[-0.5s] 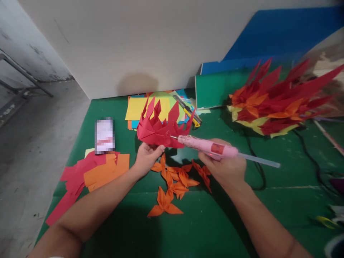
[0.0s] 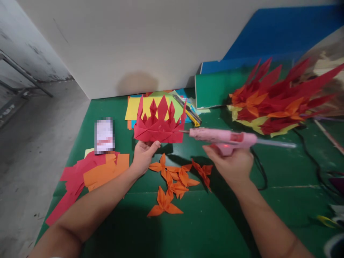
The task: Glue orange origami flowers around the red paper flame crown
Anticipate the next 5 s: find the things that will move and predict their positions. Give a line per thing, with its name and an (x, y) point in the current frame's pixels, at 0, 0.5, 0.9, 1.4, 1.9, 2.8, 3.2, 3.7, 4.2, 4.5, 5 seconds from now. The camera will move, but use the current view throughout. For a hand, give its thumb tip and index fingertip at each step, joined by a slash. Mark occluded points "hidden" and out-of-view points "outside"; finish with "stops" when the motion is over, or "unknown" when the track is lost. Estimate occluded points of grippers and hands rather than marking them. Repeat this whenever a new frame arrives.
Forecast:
red paper flame crown: (159, 128) (157, 127) (157, 127) (152, 126) stops
pink hot glue gun: (228, 138) (219, 137) (213, 140) (213, 143) stops
orange origami flower: (162, 168) (162, 168) (162, 168) (153, 168) (158, 161) (159, 140) stops
left hand: (161, 141)/(156, 139) (158, 139)/(153, 134) (158, 140)/(152, 132) (156, 138)/(151, 132) (158, 141)/(153, 135) (160, 144)/(155, 138) (160, 143)/(156, 137) (159, 143)/(155, 138) (160, 145)/(158, 139) stops
right hand: (202, 145)/(211, 146) (216, 141)/(227, 146) (210, 142)/(213, 144) (155, 175)/(157, 170) (165, 154)/(160, 155) (168, 134)/(168, 134) (167, 135)/(167, 138) (169, 136)/(157, 134) (168, 136)/(158, 137) stops

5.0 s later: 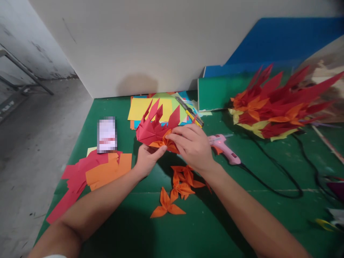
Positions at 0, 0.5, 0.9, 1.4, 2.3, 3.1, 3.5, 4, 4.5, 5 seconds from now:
right hand: (174, 136)/(165, 138) (173, 136)/(166, 138) (173, 137)/(164, 138) (170, 139)/(165, 140) (174, 136)/(169, 139) (170, 141)/(168, 144) stops

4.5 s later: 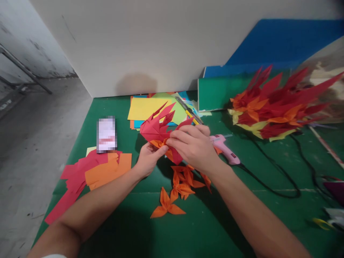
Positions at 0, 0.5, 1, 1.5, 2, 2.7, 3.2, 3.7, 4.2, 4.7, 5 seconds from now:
red paper flame crown: (163, 130) (164, 130) (164, 130) (165, 131) (168, 133) (168, 133) (169, 137) (166, 133) (163, 128) (171, 133) (163, 128)
pink hot glue gun: (220, 144) (220, 144) (220, 144) (220, 144) (220, 144) (220, 144) (220, 144) (220, 144) (219, 144) (220, 143) (233, 132)
orange origami flower: (162, 144) (162, 144) (163, 143) (163, 144) (168, 140) (168, 141) (167, 138) (144, 127) (139, 127) (144, 123) (135, 127)
left hand: (169, 146)/(166, 140) (169, 147)/(167, 140) (169, 147)/(167, 141) (169, 147)/(167, 141) (167, 146)/(164, 139) (167, 145)/(163, 139) (176, 160)/(176, 148) (164, 141)/(157, 136) (164, 140)/(153, 131) (163, 139)/(157, 135) (159, 136)/(151, 132)
right hand: (170, 142)/(167, 143) (171, 142)/(168, 144) (173, 141)/(169, 144) (172, 142)/(167, 146) (176, 134)/(174, 138) (175, 135)/(173, 138) (176, 134)/(172, 135) (204, 122)/(202, 120) (221, 151)/(227, 147) (226, 152)/(223, 147) (232, 147)/(236, 137)

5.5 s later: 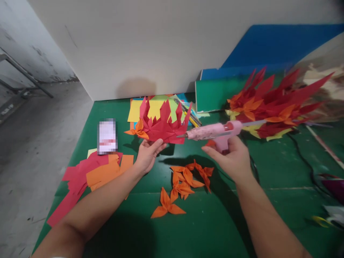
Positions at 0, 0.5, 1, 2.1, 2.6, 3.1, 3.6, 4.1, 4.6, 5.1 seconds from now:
red paper flame crown: (164, 128) (163, 130) (162, 131) (165, 133) (164, 132) (167, 135) (166, 133) (168, 136) stops
pink hot glue gun: (218, 133) (230, 129) (246, 128) (200, 143) (199, 143) (209, 138) (203, 142) (211, 139) (205, 143) (212, 139)
orange origami flower: (138, 131) (138, 133) (135, 135) (143, 136) (142, 137) (145, 137) (143, 136) (146, 138) stops
left hand: (163, 140)/(156, 138) (165, 140)/(158, 135) (163, 140)/(161, 139) (172, 145)/(170, 143) (172, 145)/(170, 145) (173, 146)/(170, 144) (173, 145)/(169, 144) (174, 147)/(169, 144) (173, 146)/(168, 143) (176, 148)/(170, 146)
right hand: (203, 145)/(215, 143) (210, 140)/(222, 140) (219, 136)/(234, 139) (197, 147)/(206, 153) (201, 147)/(208, 155) (208, 145)/(216, 155) (206, 146)/(215, 157) (211, 144)/(220, 155) (203, 145)/(216, 157) (212, 142)/(221, 155)

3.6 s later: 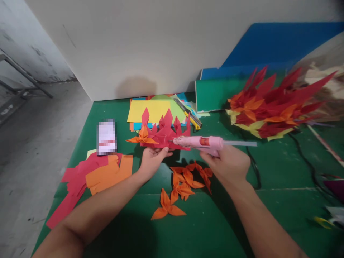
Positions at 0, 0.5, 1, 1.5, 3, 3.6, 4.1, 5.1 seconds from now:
pink hot glue gun: (203, 143) (211, 139) (205, 143) (213, 139) (204, 145) (207, 146) (209, 143) (216, 140)
right hand: (206, 146)/(216, 158) (212, 144)/(221, 156) (204, 146)/(216, 158) (213, 143)/(221, 156) (202, 145)/(205, 136) (200, 146)/(207, 137) (207, 143)/(210, 134) (206, 142)/(213, 133)

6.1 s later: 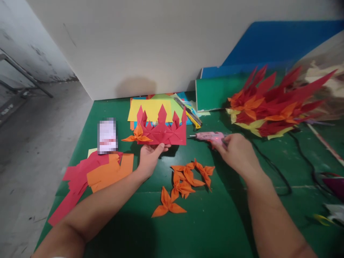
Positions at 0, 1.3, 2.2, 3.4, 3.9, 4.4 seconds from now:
orange origami flower: (138, 136) (139, 135) (140, 127) stops
orange origami flower: (205, 172) (180, 147) (232, 116) (188, 133) (241, 98) (246, 96)
left hand: (168, 142)/(164, 140) (169, 144)/(162, 141) (185, 172)/(192, 173) (188, 155)/(188, 145) unknown

